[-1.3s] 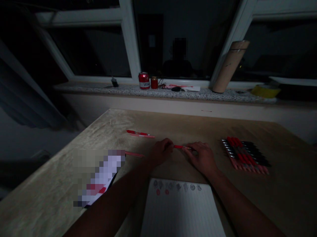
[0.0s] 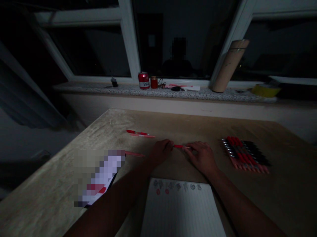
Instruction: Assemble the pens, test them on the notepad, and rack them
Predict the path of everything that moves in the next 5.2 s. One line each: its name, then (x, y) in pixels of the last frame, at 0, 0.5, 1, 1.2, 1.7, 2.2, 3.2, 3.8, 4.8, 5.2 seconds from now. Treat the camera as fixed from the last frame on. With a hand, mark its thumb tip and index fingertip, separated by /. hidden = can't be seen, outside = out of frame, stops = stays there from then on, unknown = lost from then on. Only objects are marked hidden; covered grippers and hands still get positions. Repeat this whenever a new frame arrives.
left hand: (173, 143)/(172, 150) (171, 143)/(171, 149) (171, 142)/(171, 150) (171, 141)/(170, 149) (171, 142)/(169, 146) (172, 148)/(171, 147) (170, 147)/(170, 144) (171, 143)/(172, 144) (167, 145)/(168, 145) (172, 145)/(173, 145)

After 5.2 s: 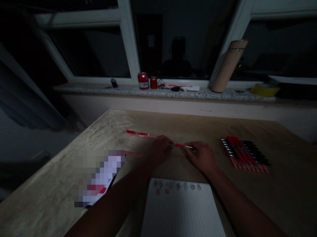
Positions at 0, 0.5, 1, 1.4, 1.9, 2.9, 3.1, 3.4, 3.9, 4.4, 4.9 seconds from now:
red pen with clear barrel: (186, 146) (190, 145) (197, 143) (191, 142) (188, 144) (186, 144) (182, 144) (182, 144) (182, 144) stops
left hand: (172, 145)/(172, 145) (166, 141)/(166, 143) (164, 142)/(164, 143) (165, 143)/(166, 143) (169, 144)/(170, 143) (175, 147)/(175, 144) (176, 146)/(175, 145) (175, 145)/(175, 148) (174, 144)/(172, 146) (174, 144)/(172, 146) (171, 140)/(169, 150)
right hand: (185, 148)/(187, 147) (192, 146)/(192, 146) (202, 144)/(202, 144) (195, 144)/(195, 143) (188, 145)/(192, 146) (186, 145)/(190, 145) (185, 147)/(184, 146) stops

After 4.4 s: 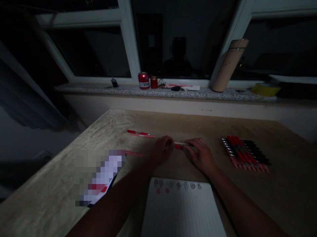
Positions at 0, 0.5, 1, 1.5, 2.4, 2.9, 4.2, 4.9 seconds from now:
left hand: (174, 144)/(172, 146) (171, 140)/(169, 149) (174, 152)/(171, 151) (174, 154)/(174, 152) (174, 151)/(174, 149) (174, 150)/(173, 149) (173, 148)/(172, 147) (173, 148)/(172, 147)
right hand: (186, 147)/(185, 145) (186, 147)/(185, 145) (187, 146)/(187, 144) (191, 147)/(188, 144) (193, 147)/(189, 145) (198, 149)/(197, 146) (191, 147)/(189, 145) (193, 150)/(188, 144)

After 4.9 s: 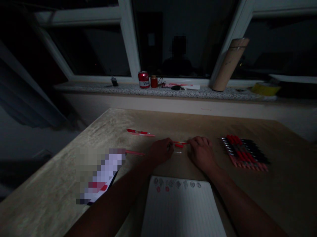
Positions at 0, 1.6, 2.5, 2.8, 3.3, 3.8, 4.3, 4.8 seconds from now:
left hand: (173, 147)/(172, 146) (157, 132)/(159, 135) (161, 133)/(163, 138) (169, 139)/(168, 144) (176, 146)/(176, 144) stops

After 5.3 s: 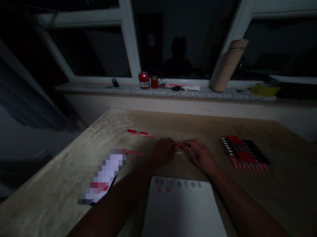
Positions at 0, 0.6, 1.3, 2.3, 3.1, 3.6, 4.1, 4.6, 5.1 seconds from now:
right hand: (187, 148)/(182, 145) (185, 149)/(181, 146) (186, 150)/(179, 145) (197, 145)/(198, 143) (194, 149)/(186, 141) (190, 150)/(183, 143) (188, 150)/(181, 145) (189, 146)/(185, 142) (196, 141)/(197, 132)

